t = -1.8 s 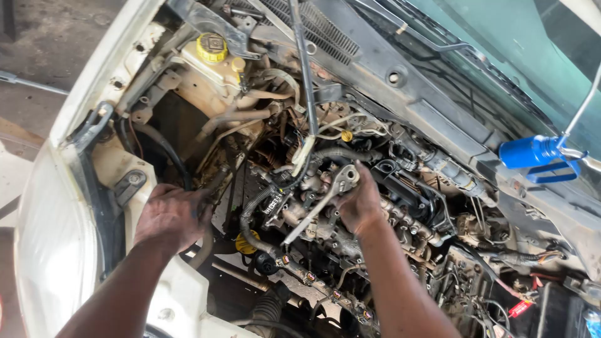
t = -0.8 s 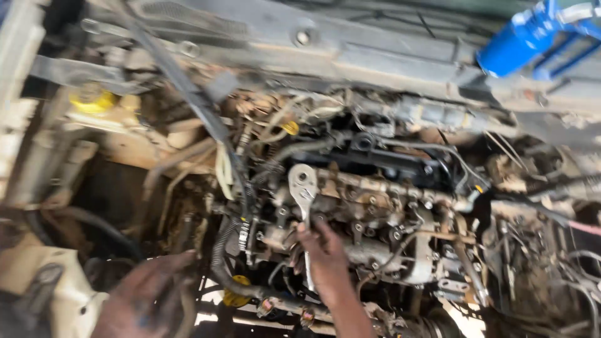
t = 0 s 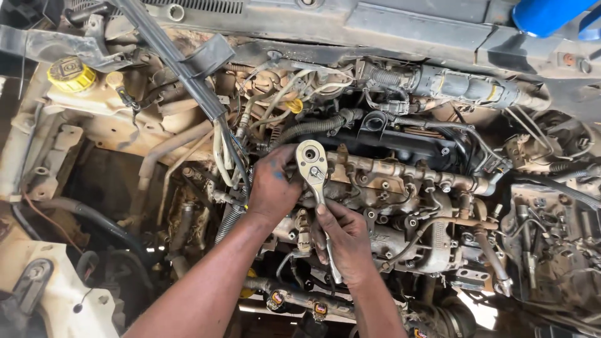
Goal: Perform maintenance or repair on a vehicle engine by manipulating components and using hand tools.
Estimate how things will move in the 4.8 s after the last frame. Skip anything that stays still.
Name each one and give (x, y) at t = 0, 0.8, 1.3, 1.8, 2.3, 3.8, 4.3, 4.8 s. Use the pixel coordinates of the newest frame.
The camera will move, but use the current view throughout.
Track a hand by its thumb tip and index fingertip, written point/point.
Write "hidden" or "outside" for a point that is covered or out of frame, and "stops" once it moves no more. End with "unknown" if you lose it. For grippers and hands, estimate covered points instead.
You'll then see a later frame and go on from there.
silver ratchet wrench: (317, 195) (421, 173) (415, 171) (410, 170) (407, 171) (404, 169) (404, 169) (400, 168)
steel socket with extension: hidden hidden hidden hidden hidden (319, 141) (308, 140) (305, 141)
left hand: (301, 169)/(303, 146) (313, 141)/(314, 147) (314, 151)/(314, 150) (304, 156)/(317, 148) (315, 144)/(312, 154) (326, 166)/(327, 141) (321, 146)/(312, 135) (324, 150)/(312, 139)
right hand: (320, 207)/(308, 216) (401, 185)/(391, 189) (394, 184)/(386, 192) (390, 184)/(384, 188) (388, 185)/(388, 179) (385, 184)/(385, 179) (383, 184)/(383, 177) (379, 182)/(377, 177)

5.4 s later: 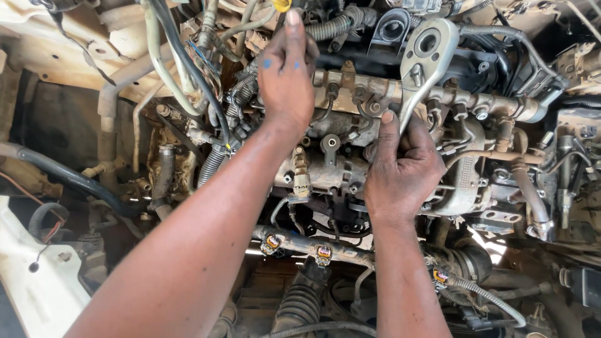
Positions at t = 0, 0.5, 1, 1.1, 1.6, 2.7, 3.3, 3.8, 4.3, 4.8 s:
silver ratchet wrench: (416, 92) (414, 90) (409, 91) (412, 90) (405, 92) (310, 36) (294, 125) (277, 126) (317, 94) (346, 72)
left hand: (294, 16)/(310, 50) (299, 14)/(307, 37) (286, 27)/(310, 48) (287, 19)/(309, 44) (319, 73)/(298, 50) (287, 92)/(283, 66) (293, 92)/(281, 62) (294, 88)/(281, 60) (283, 90)/(288, 62) (347, 96)/(308, 2)
right hand: (388, 115)/(385, 108) (384, 114)/(383, 107) (382, 115)/(385, 109) (383, 114)/(379, 111) (388, 118)/(374, 113) (281, 51)/(314, 60) (264, 160)/(268, 171) (259, 196)/(271, 194) (354, 126)/(352, 103) (349, 87)/(348, 65)

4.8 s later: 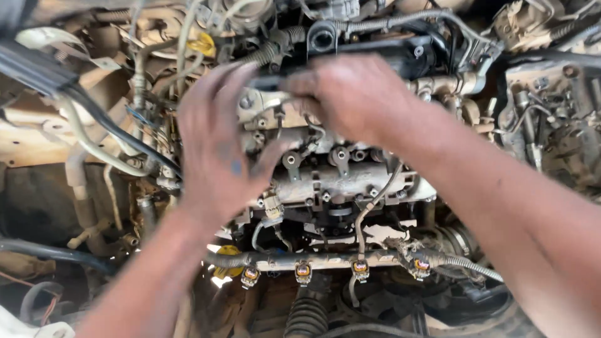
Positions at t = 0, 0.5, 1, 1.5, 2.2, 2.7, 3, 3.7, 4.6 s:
silver ratchet wrench: (291, 97) (301, 92) (293, 115) (293, 65) (314, 124) (314, 47) (409, 53) (405, 69) (393, 89)
left hand: (290, 127)/(232, 60) (288, 101)/(272, 95) (281, 118)/(263, 102) (279, 92)/(266, 80) (256, 131)/(276, 115) (237, 96)/(247, 76) (330, 96)/(343, 81) (339, 108)/(346, 86) (350, 105)/(361, 81)
right hand: (297, 110)/(292, 90) (311, 105)/(337, 92) (313, 133)/(334, 133) (297, 73)/(329, 51) (319, 137)/(357, 135) (470, 154)/(485, 139) (485, 143)/(499, 132) (495, 139)/(509, 131) (421, 103)/(437, 59)

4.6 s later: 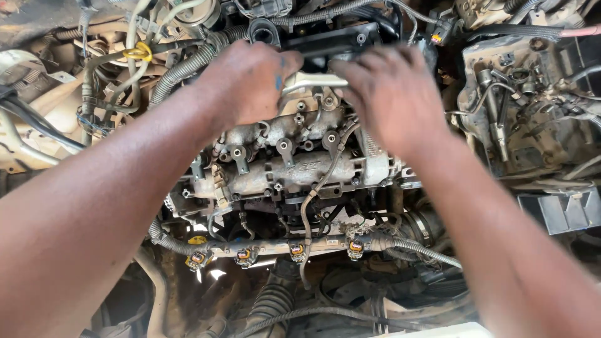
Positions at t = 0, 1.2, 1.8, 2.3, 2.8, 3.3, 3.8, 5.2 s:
silver ratchet wrench: (317, 81) (316, 109) (323, 59) (321, 82) (376, 19) (404, 39) (408, 76) (404, 87)
left hand: (283, 100)/(294, 76) (297, 106)/(295, 97) (283, 91)/(296, 63) (302, 109)/(301, 77) (292, 78)/(303, 62) (335, 83)/(346, 63) (352, 88)/(366, 76) (366, 99)/(378, 82)
right hand: (341, 92)/(346, 48) (316, 114)/(354, 127) (317, 74)/(358, 47) (317, 94)/(363, 85) (485, 99)/(516, 82) (485, 99)/(516, 82) (432, 79)/(506, 25) (388, 103)/(418, 95)

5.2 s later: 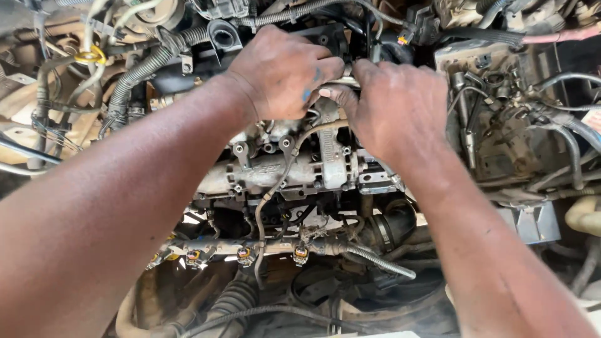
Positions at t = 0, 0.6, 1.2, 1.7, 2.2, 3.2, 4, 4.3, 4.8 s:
silver ratchet wrench: (346, 80) (346, 44) (352, 76) (389, 35) (515, 107) (472, 96) stops
steel socket with extension: hidden hidden hidden hidden (473, 185) (446, 141) stops
large open-ended spanner: hidden hidden hidden hidden hidden outside (600, 120) (577, 122) (439, 77)
smaller open-ended spanner: hidden hidden hidden hidden hidden outside (588, 140) (579, 144) (535, 143)
left hand: (313, 90)/(323, 73) (303, 76)/(318, 55) (303, 92)/(321, 73) (305, 79)/(309, 71) (488, 164)/(473, 166) (254, 219)/(257, 203) (257, 283)/(238, 252) (462, 150)/(411, 101) (355, 108)/(370, 107)
right hand: (329, 96)/(360, 88) (336, 66)/(367, 29) (335, 88)/(379, 73) (350, 146)/(359, 143) (343, 174)/(343, 159) outside/(528, 139) (580, 122)/(563, 113) (583, 127)/(570, 116) (535, 144)/(498, 115)

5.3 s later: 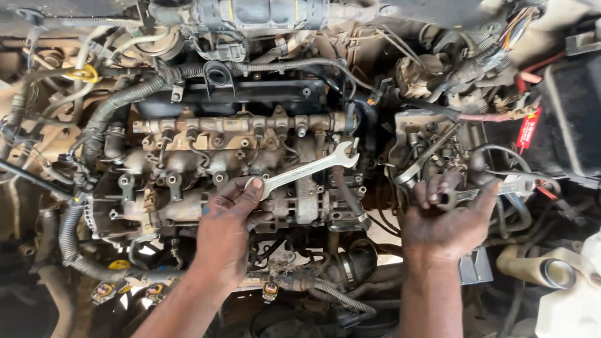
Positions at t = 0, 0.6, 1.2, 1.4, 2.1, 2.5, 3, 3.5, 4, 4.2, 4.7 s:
large open-ended spanner: (299, 173) (252, 186) (314, 195) (334, 195) (377, 175) (353, 158) (270, 108) (257, 99) (269, 125) (268, 119) (194, 100)
smaller open-ended spanner: (484, 192) (435, 181) (442, 188) (444, 190) (450, 197) (450, 197) (450, 197) (450, 197) hidden hidden hidden
left hand: (256, 184)/(262, 188) (210, 204)/(220, 206) (292, 222)/(294, 213) (307, 223)/(313, 216) (233, 170)/(227, 153) (241, 150)/(241, 115) (226, 152)/(235, 122) (232, 160)/(238, 123) (227, 160)/(231, 121) (228, 161)/(233, 120) (238, 147)/(230, 120)
right hand: (505, 189)/(481, 161) (446, 183)/(438, 178) (476, 193)/(464, 184) (478, 184)/(469, 171) (417, 153)/(403, 150) (376, 155)/(394, 140) (279, 100)/(294, 89) (243, 116)/(240, 104) (279, 127)/(272, 119) (282, 122)/(278, 118) (183, 104)/(201, 98)

